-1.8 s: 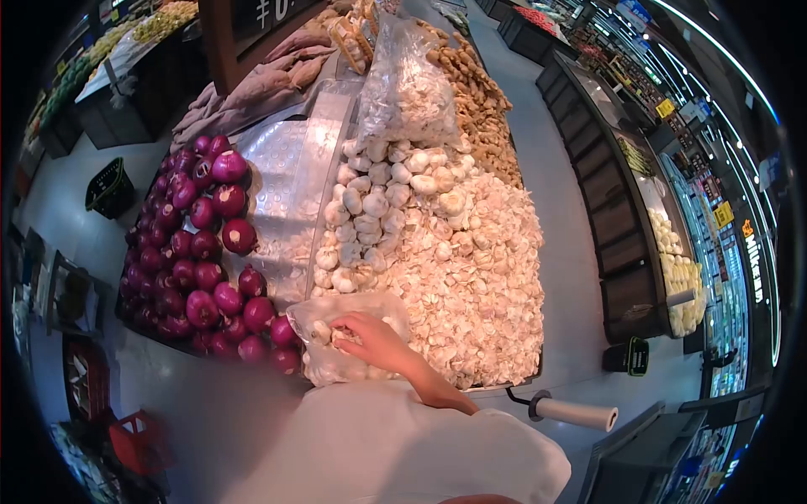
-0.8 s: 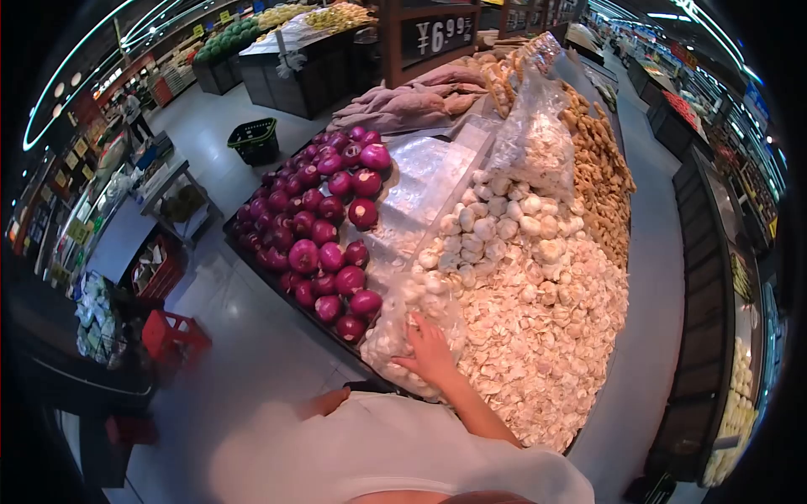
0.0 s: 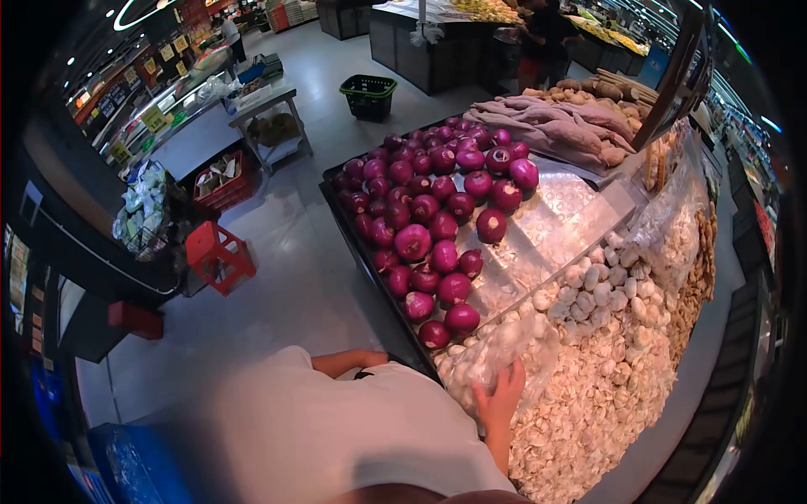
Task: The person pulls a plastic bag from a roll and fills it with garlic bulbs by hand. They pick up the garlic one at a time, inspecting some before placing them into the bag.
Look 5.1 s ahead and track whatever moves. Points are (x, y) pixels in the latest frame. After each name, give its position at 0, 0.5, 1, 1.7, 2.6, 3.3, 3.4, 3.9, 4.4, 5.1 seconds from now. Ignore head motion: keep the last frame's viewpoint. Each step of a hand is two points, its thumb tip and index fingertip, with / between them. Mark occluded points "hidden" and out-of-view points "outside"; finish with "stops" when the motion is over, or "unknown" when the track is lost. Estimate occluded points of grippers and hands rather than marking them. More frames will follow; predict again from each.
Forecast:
clear plastic bag of garlic: (498, 357) (516, 363) (516, 363) (526, 365) (522, 360) (518, 362) (518, 362) (521, 361) (522, 362) (519, 370)
small white garlic bulb: hidden hidden (556, 390) (562, 395) (518, 354) hidden hidden hidden hidden hidden
left hand: (396, 367)/(394, 369) (418, 352)/(411, 351) (501, 345)/(520, 324) (522, 340)/(526, 320) (519, 346)/(503, 341) (522, 312)/(506, 319) (521, 311)/(504, 318) (514, 315)/(502, 316) (513, 335)/(515, 322) (500, 384)/(522, 367)
right hand: (475, 383)/(500, 364) (571, 387)/(583, 386) (553, 387)/(569, 383) (557, 395)/(571, 386) (509, 351)/(516, 341) (493, 358)/(492, 353) (502, 359)/(501, 350) (550, 424)/(564, 425) (564, 416)/(577, 419) (566, 342)/(583, 332)

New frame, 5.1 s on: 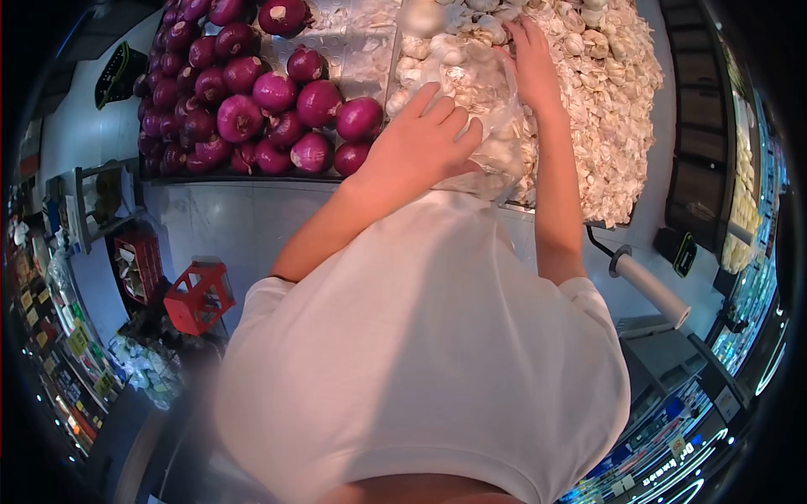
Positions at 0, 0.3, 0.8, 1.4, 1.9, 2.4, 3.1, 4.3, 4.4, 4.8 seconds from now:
clear plastic bag of garlic: (473, 126) (466, 127) (459, 121) (459, 122) (460, 120) (460, 138) (450, 119) (427, 117) (425, 112) (424, 107)
left hand: (467, 167)/(474, 127) (449, 155)/(432, 119) (455, 177)/(446, 150) (471, 183)/(471, 175) (462, 177)/(478, 166) (450, 154)/(462, 141) (456, 173)/(473, 165) (444, 159)/(460, 152) (444, 155)/(460, 145) (443, 154)/(453, 146)
right hand: (499, 46)/(510, 21) (508, 47)/(509, 27) (513, 74)/(524, 59) (506, 76)/(513, 61) (515, 62)/(529, 51) (464, 129)/(450, 114) (435, 158)/(435, 154) (467, 56)/(471, 23) (469, 58)/(475, 24) (471, 86)/(474, 60)

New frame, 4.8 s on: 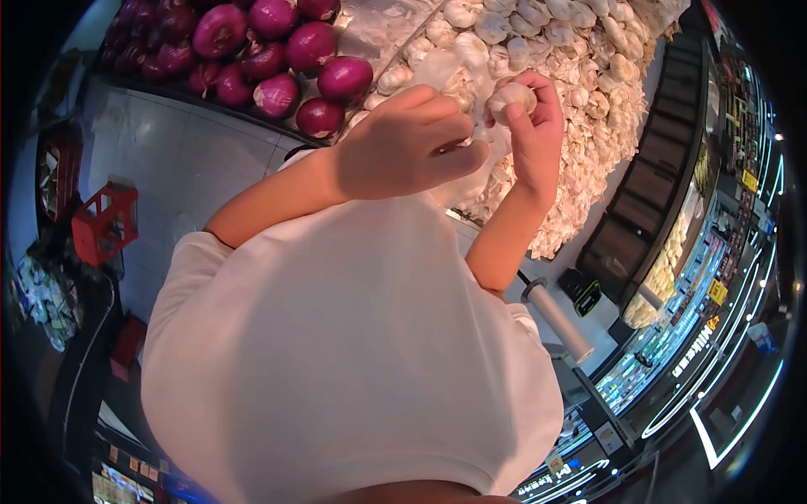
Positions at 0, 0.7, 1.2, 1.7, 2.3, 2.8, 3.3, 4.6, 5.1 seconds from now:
clear plastic bag of garlic: (451, 101) (446, 97) (437, 96) (457, 115) (454, 104) (452, 102) (450, 109) (500, 150) (521, 168)
white garlic bulb: hidden hidden hidden hidden (556, 0) outside (566, 14) hidden hidden
left hand: (447, 154)/(465, 152) (447, 172)/(470, 178) (442, 173)/(472, 183) (449, 180)/(468, 182) (455, 175)/(468, 175) (453, 171)/(469, 171) (447, 177)/(470, 177) (473, 210)/(488, 206) (478, 220)/(496, 214)
right hand: (499, 102)/(509, 78) (428, 154)/(416, 134) (445, 108)/(444, 98) (531, 45)/(556, 32) (528, 14)/outside (545, 8)/outside (545, 9)/(578, 10) (460, 190)/(466, 177) (569, 118)/(587, 110)

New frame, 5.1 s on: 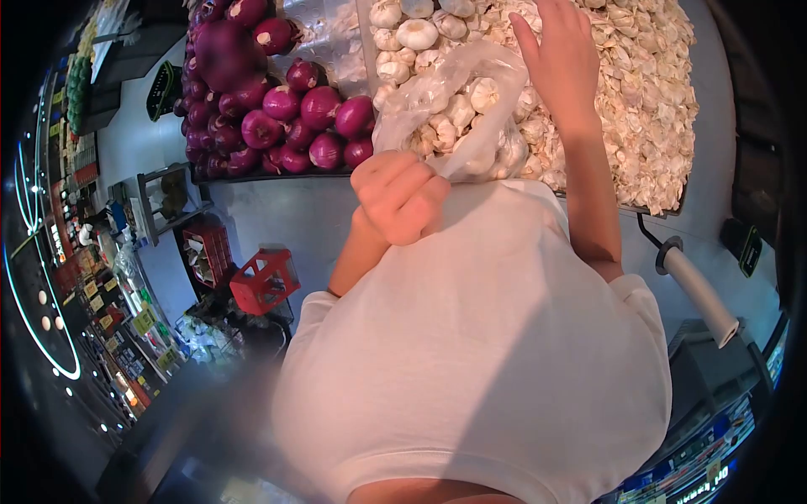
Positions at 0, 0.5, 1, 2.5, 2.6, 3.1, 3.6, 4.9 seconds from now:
left hand: (441, 192)/(440, 179) (437, 102)/(420, 47) (428, 61)/(416, 75) (412, 62)/(408, 102) (412, 65)/(405, 104) (425, 73)/(412, 94) (431, 75)/(415, 93) (444, 100)/(411, 125)
right hand: (516, 23)/outside (480, 17)/outside (457, 14)/outside (460, 113)/(454, 83) (486, 72)/(492, 39) outside outside outside

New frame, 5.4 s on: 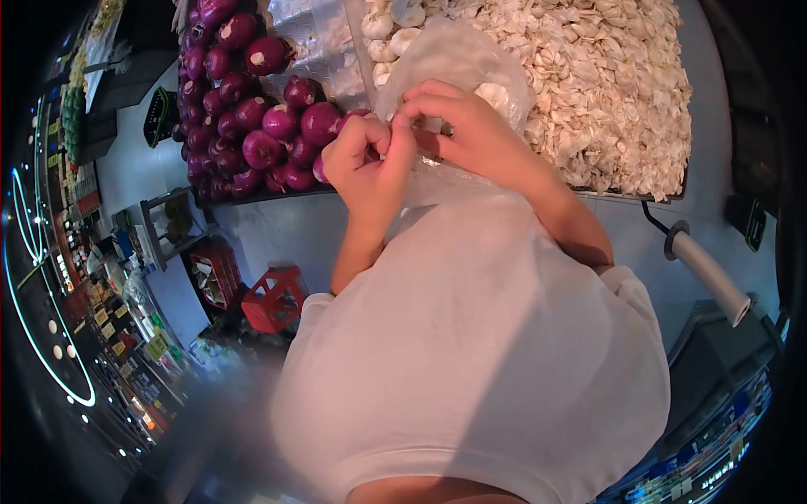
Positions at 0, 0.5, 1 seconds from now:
clear plastic bag of garlic: (456, 107) (443, 130) (426, 135)
left hand: (401, 114)/(382, 151) (322, 164)/(304, 172) (438, 187)/(356, 121)
right hand: (417, 139)/(402, 119) (510, 92)/(524, 55) (445, 168)/(459, 93)

